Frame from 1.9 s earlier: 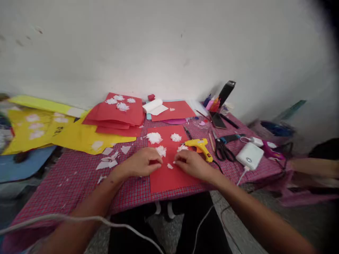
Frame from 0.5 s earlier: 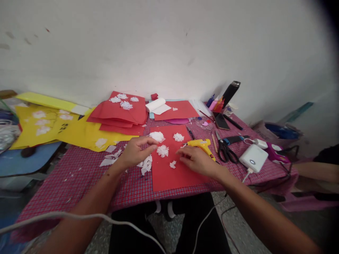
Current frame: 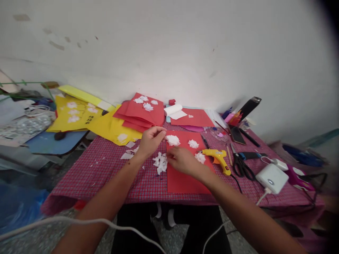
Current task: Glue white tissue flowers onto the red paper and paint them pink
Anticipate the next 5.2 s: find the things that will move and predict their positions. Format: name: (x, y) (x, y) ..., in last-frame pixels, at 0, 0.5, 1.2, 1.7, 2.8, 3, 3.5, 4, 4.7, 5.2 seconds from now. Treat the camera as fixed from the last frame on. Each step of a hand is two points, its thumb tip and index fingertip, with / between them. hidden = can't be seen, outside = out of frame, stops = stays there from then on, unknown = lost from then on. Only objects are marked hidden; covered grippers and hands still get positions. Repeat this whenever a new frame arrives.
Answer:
small white tissue petal: hidden hidden hidden hidden hidden hidden hidden (178, 149) (178, 151) (177, 161)
left hand: (165, 132)/(166, 131) (168, 136)/(170, 137) (177, 157)/(179, 157) (179, 157)/(179, 157) (174, 147)/(176, 145) (170, 140)/(171, 138) (169, 142)/(172, 139) (172, 155)/(179, 146) (176, 159)/(181, 141) (175, 165)/(185, 149)
right hand: (169, 158)/(167, 160) (168, 154)/(170, 158) (200, 164)/(200, 167) (193, 170)/(196, 174) (195, 163)/(193, 165) (181, 161)/(180, 164) (172, 158)/(171, 162) (180, 148)/(182, 153) (180, 160)/(173, 152) (179, 164)/(174, 164)

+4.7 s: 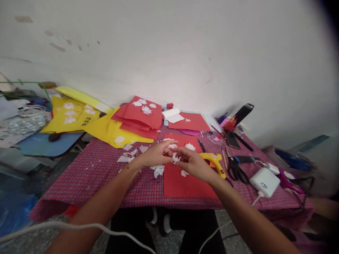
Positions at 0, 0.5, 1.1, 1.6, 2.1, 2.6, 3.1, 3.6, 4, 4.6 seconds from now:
small white tissue petal: (175, 155) (174, 164) (184, 167) (188, 174) (187, 174) (186, 173) (188, 175) hidden hidden hidden
small white tissue petal: hidden hidden hidden hidden hidden hidden hidden hidden (162, 160) (176, 149)
left hand: (174, 162)/(178, 144) (172, 168)/(182, 152) (173, 163)/(180, 150) (174, 166)/(180, 158) (174, 165)/(180, 158) (174, 166)/(180, 158) (171, 146)/(172, 141) (163, 137)/(164, 134) (163, 139)/(165, 136) (176, 155)/(176, 147)
right hand: (177, 163)/(171, 155) (176, 167)/(172, 167) (187, 167)/(187, 171) (192, 176)/(191, 180) (190, 176)/(189, 179) (189, 175)/(188, 179) (199, 169)/(197, 168) (167, 159)/(163, 159) (166, 158)/(164, 160) (175, 150)/(177, 154)

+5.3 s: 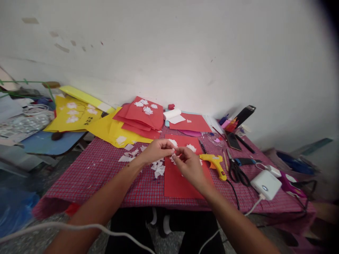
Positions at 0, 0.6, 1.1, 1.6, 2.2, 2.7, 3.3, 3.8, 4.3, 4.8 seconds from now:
yellow hot glue gun: (215, 161) (215, 161) (215, 161) (215, 161) (215, 161) (215, 161) (215, 161) (215, 161) (212, 160) (233, 157)
small white tissue petal: (174, 153) (175, 153) (175, 153) (174, 153) (189, 181) (186, 179) stops
left hand: (176, 152)/(175, 151) (177, 149)/(173, 151) (176, 150)/(172, 152) (176, 149)/(172, 152) (176, 155)/(174, 156) (176, 155)/(175, 156) (176, 155)/(175, 156) (175, 154)/(173, 155) (174, 151)/(172, 152) (176, 165)/(176, 166)
right hand: (174, 156)/(174, 154) (175, 155)/(174, 154) (174, 156)/(173, 153) (178, 155)/(177, 159) (193, 184)/(192, 187) (189, 181)/(188, 184) (188, 179)/(187, 183) (213, 174)/(213, 174) (216, 169)/(216, 170) (228, 167)/(229, 164)

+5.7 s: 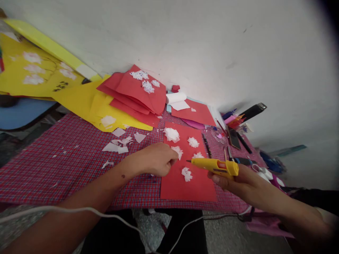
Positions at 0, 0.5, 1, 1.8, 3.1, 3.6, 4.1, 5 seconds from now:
yellow hot glue gun: (216, 166) (203, 163) (198, 170) hidden (204, 184) (205, 185) (217, 187) (209, 180)
right hand: (213, 180)/(208, 179) (203, 176)/(201, 179) (196, 181)/(192, 182) unknown

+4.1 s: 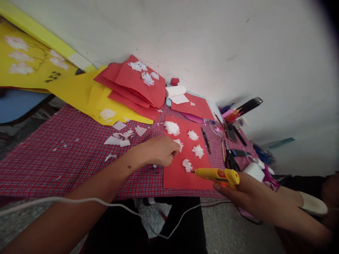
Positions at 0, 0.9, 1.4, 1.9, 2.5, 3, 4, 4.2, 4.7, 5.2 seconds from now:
yellow hot glue gun: (218, 176) (211, 169) (204, 170) (204, 172) (210, 177) (241, 159) (217, 144) stops
left hand: (168, 155)/(170, 158) (169, 155)/(171, 158) (169, 156)/(171, 159) (169, 156)/(171, 158) (168, 155)/(171, 158) (168, 153)/(171, 158) (161, 127)/(166, 128) (163, 124)/(166, 124) (164, 125)/(169, 125) (171, 144)/(176, 144)
right hand: (214, 184)/(207, 180) (207, 179)/(202, 182) (200, 179)/(209, 190) (200, 180)/(206, 190) (209, 188)/(206, 189) (237, 166)/(241, 175) (219, 146)/(226, 150) (199, 147)/(196, 149) (164, 144)/(165, 147) (193, 161)/(188, 166)

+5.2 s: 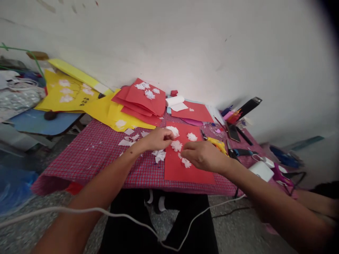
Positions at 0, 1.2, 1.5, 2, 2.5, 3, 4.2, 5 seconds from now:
small white tissue petal: hidden (179, 157) (181, 165) (177, 168) (184, 168) (186, 165) stops
left hand: (169, 143)/(173, 143) (178, 156)/(177, 157) (180, 167)/(180, 167) (176, 172)/(178, 167) (182, 169)/(181, 172) (184, 167)/(182, 171) (182, 172)/(181, 171) (184, 165)/(182, 166)
right hand: (186, 155)/(184, 160) (204, 165)/(201, 167) stops

